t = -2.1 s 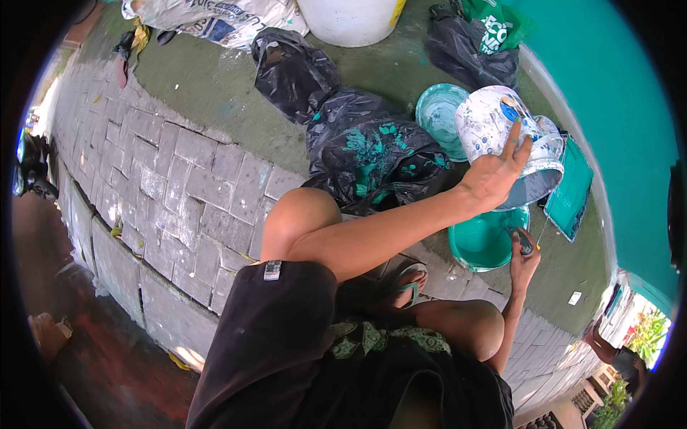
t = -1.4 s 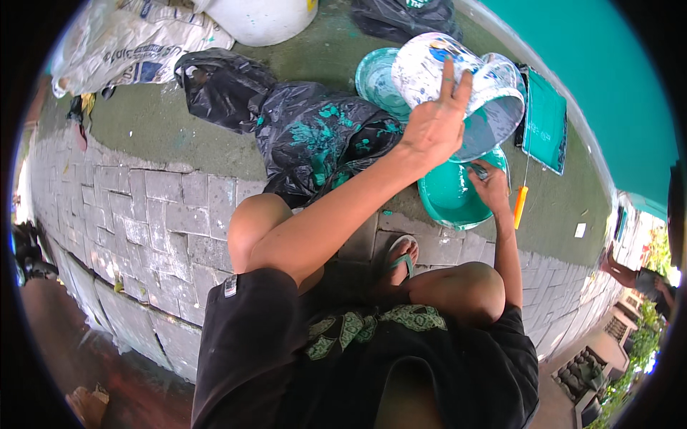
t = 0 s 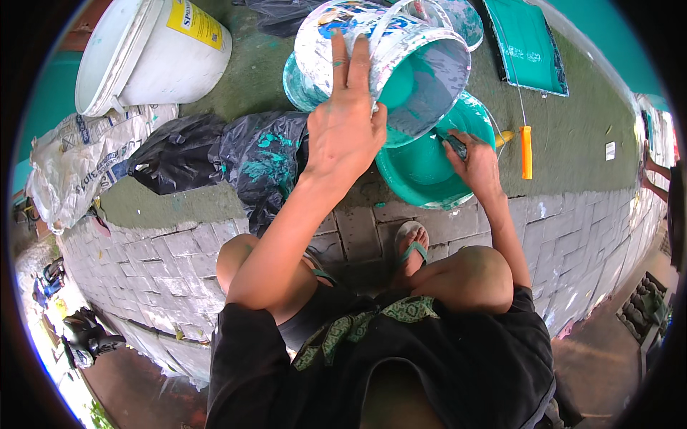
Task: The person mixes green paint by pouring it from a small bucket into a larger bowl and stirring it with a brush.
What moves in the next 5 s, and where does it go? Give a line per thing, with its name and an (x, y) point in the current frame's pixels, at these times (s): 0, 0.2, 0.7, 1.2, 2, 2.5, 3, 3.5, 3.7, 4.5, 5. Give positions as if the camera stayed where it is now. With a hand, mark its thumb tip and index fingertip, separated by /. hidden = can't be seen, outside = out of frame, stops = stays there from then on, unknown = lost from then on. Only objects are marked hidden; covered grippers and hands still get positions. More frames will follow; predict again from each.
small white paint-stained bucket: (384, 70) (389, 67) (396, 64) (396, 66) (389, 49) (373, 42) (376, 42) (382, 54) (388, 55) (388, 68) (399, 72)
paint-covered stirring brush with dark handle: (454, 145) (469, 154) (490, 165) (491, 168) (490, 164) (491, 163) (492, 162) (493, 161) (480, 163) (476, 147) (483, 148)
left hand: (374, 105)/(357, 43) (367, 102)/(354, 42) (357, 105)/(346, 40) (358, 111)/(346, 40) (376, 111)/(356, 39) (389, 105)/(366, 36) (380, 100)/(360, 33) (354, 96)/(322, 36) (357, 88)/(328, 28) (345, 90)/(330, 35) (360, 103)/(362, 46)
right hand: (449, 147)/(453, 133) (462, 153)/(467, 145) (479, 160)/(483, 155) (484, 162)/(500, 145) (479, 155)/(492, 140) unknown

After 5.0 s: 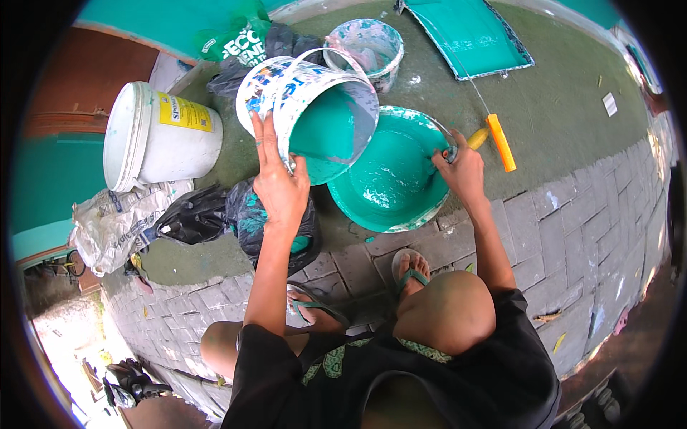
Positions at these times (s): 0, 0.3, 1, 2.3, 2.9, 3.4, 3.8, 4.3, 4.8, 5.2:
small white paint-stained bucket: (309, 118) (311, 119) (313, 120) (307, 123) (243, 111) (207, 137) (221, 144) (224, 136) stops
paint-covered stirring brush with dark handle: (448, 156) (451, 153) (452, 154) (450, 163) (398, 158) (415, 196) (413, 170) (406, 146) (397, 183) (419, 195)
left hand: (291, 153)/(266, 112) (297, 159)/(272, 116) (298, 163)/(274, 121) (281, 154)/(245, 124) (220, 146)/(211, 132) (194, 163)/(189, 161) (214, 168)/(203, 165) (223, 157)/(209, 164) (207, 149)/(210, 165) (298, 170)/(282, 160)
right hand: (437, 153)/(452, 131) (440, 154)/(455, 132) (439, 154)/(455, 131) (439, 161)/(451, 144) (393, 164)/(393, 151) (422, 203)/(411, 192) (421, 176)/(409, 167) (403, 152)/(403, 138) (395, 189)/(397, 179) (428, 201)/(414, 192)

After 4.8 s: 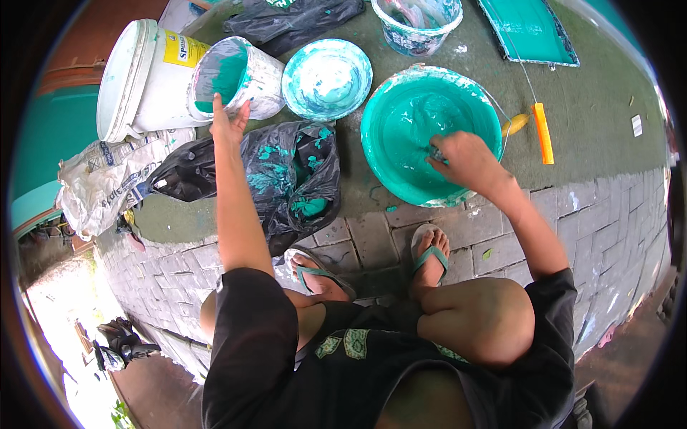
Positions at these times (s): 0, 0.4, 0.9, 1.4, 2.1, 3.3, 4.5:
large green paint bowl with wire handle: (432, 136) (432, 136) (436, 136) (431, 125) stops
paint-covered stirring brush with dark handle: (437, 153) (459, 171) (452, 111) (450, 79) (460, 122) (451, 114) (449, 104)
left hand: (219, 93)/(219, 111) (332, 122)/(311, 109) (355, 150)/(377, 147) (326, 108)/(365, 108) (329, 63)/(350, 88) (295, 269)/(281, 229) unknown
right hand: (434, 159)/(438, 148) (467, 178)/(455, 166) (464, 121)/(456, 112) (454, 83)/(452, 71) (450, 126)/(463, 125) (441, 113)/(448, 110) (441, 103)/(452, 96)

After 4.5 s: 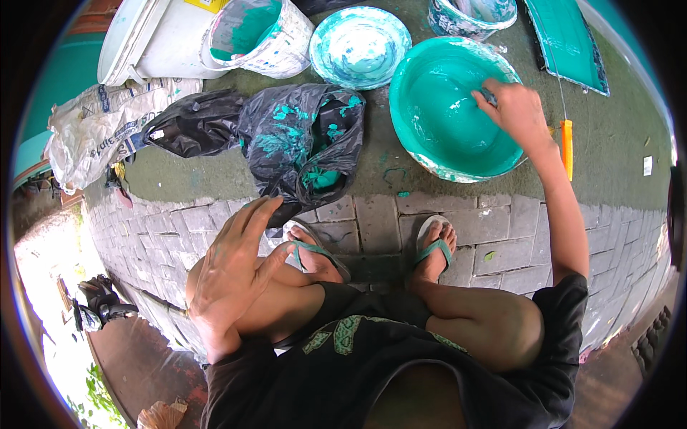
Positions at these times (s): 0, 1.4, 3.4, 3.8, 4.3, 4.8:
paint-covered stirring brush with dark handle: (485, 98) (488, 102) (485, 99) (512, 87) (480, 94) (506, 104)
right hand: (477, 95)/(488, 91) (477, 96)/(484, 103) (474, 92)/(477, 100) (504, 76)/(515, 82) (471, 82)/(474, 93) (531, 86)/(522, 95)

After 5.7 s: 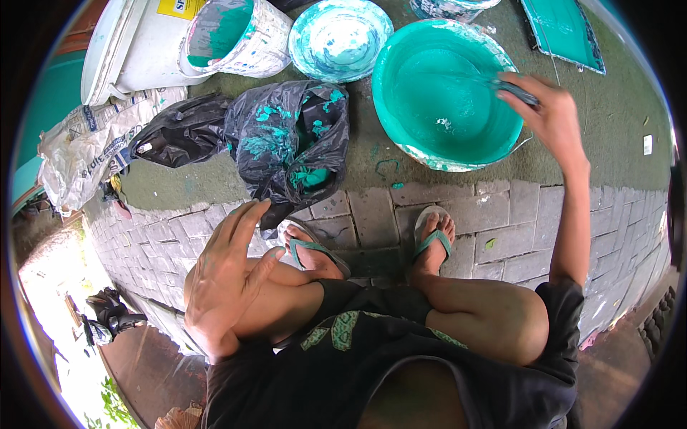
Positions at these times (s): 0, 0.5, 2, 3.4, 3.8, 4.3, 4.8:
paint-covered stirring brush with dark handle: (499, 86) (459, 80) (453, 82) (462, 103) (458, 70) (447, 83) (457, 96)
left hand: (269, 251)/(263, 204) (270, 251)/(264, 203) (279, 251)/(265, 203) (274, 256)/(258, 208) (169, 145)/(173, 121) (214, 52)/(214, 70) (212, 54)/(219, 59)
right hand: (506, 95)/(506, 74) (462, 86)/(464, 70) (451, 85)/(465, 80) (453, 102)/(472, 103) (452, 72)/(469, 73) (439, 86)/(459, 86) (451, 98)/(472, 100)

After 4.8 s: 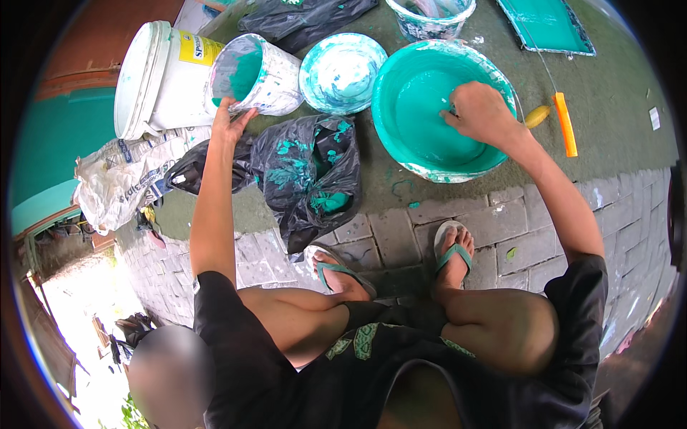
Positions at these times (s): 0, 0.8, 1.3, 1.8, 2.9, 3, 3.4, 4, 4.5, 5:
small white paint-stained bucket: (253, 76) (253, 74) (258, 64) (260, 43) (412, 40) (415, 40) (414, 43) (412, 46) (409, 48) (367, 40)
paint-covered stirring brush with dark handle: (452, 110) (440, 112) (448, 120) (446, 91) (471, 105) (476, 102) (477, 101) (474, 102) (471, 104) (469, 113)
left hand: (233, 97)/(240, 101) (229, 94)/(229, 100) (215, 79)/(217, 87) (195, 56)/(196, 52) (324, 35)/(316, 21) (336, 39)/(326, 26) (359, 47)/(347, 37) (364, 52)/(354, 41) (368, 57)/(358, 46) (283, 30)/(281, 32)
right hand: (446, 113)/(466, 112) (432, 118)/(453, 116) (443, 122)/(465, 122) (443, 99)/(463, 103) (462, 112)/(482, 109) (468, 111)/(486, 107) (469, 107)/(486, 106) (467, 109)/(485, 107) (465, 112)/(478, 103) (468, 124)/(474, 111)

